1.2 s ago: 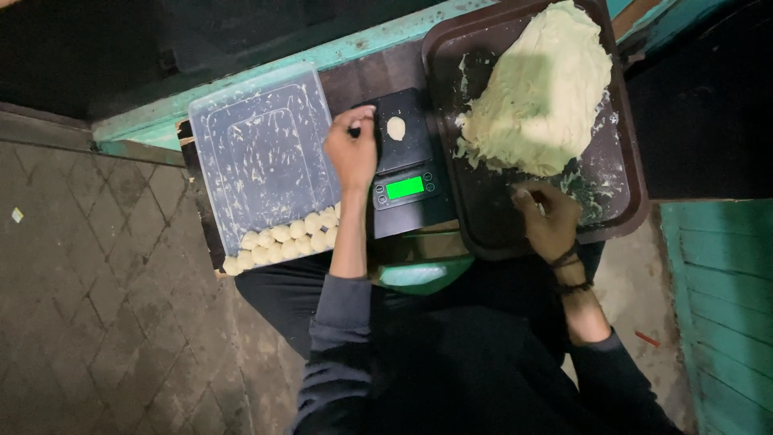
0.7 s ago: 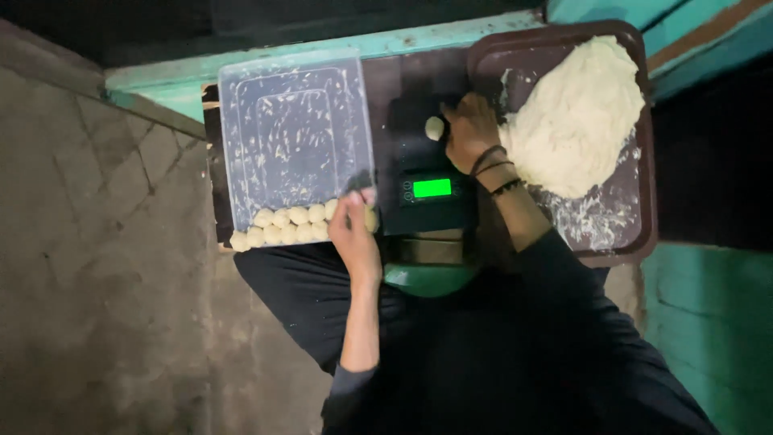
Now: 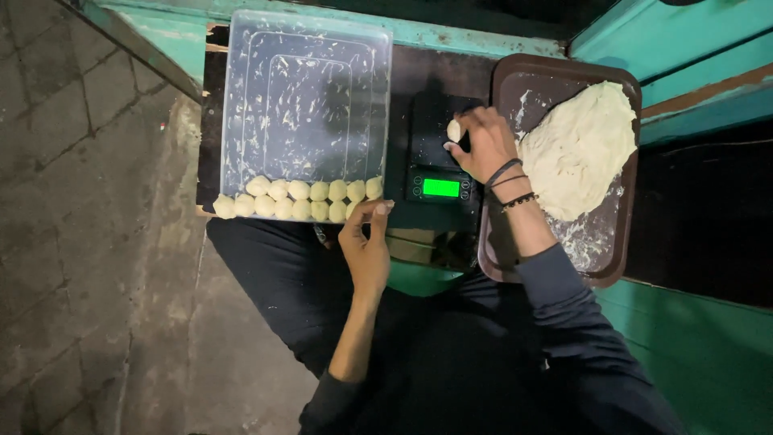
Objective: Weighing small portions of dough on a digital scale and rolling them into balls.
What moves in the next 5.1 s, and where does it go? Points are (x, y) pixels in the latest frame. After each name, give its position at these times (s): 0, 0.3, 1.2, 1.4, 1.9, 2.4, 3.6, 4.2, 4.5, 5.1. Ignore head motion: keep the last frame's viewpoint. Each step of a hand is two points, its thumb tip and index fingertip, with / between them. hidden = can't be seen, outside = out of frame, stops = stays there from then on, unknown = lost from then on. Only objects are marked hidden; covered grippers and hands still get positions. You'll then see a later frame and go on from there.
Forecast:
small dough ball: (454, 129) (454, 128) (440, 135) (416, 188) (454, 202) hidden (523, 214) (487, 216) (471, 217) (455, 227)
left hand: (378, 203)/(393, 205) (379, 204)/(393, 208) (371, 188)/(390, 170) (369, 156)/(420, 130) (398, 173)/(459, 129) (436, 184)/(466, 136) (472, 199)/(513, 164) (436, 189)/(494, 157) (423, 185)/(477, 169) (387, 210)/(456, 165)
right hand: (451, 148)/(455, 119) (453, 141)/(459, 128) (442, 152)/(440, 118) (418, 206)/(421, 186) (441, 207)/(445, 136) (492, 227)/(509, 136) (643, 208)/(552, 126) (435, 207)/(465, 149) (509, 257)/(484, 167) (421, 318)/(428, 213)

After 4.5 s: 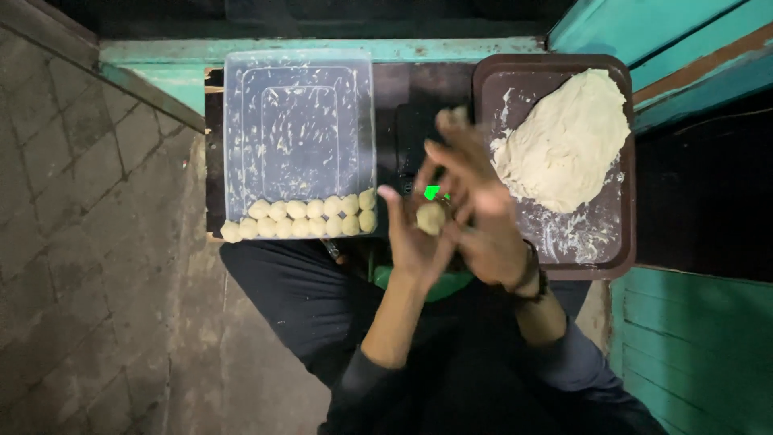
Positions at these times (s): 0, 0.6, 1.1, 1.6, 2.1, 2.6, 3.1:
small dough ball: (430, 217) (422, 229) (416, 237) (435, 129) (428, 132) stops
left hand: (386, 194)/(436, 173) (358, 222)/(420, 172) (313, 205)/(336, 179) (356, 230)/(358, 218) (364, 234)/(372, 241) (381, 241)/(382, 246) (415, 282)/(407, 259)
right hand: (459, 249)/(430, 168) (396, 320)/(392, 219) (410, 242)/(404, 221) (439, 132)/(441, 119) (521, 88)/(521, 79) (443, 130)/(438, 109) (434, 145)/(434, 129)

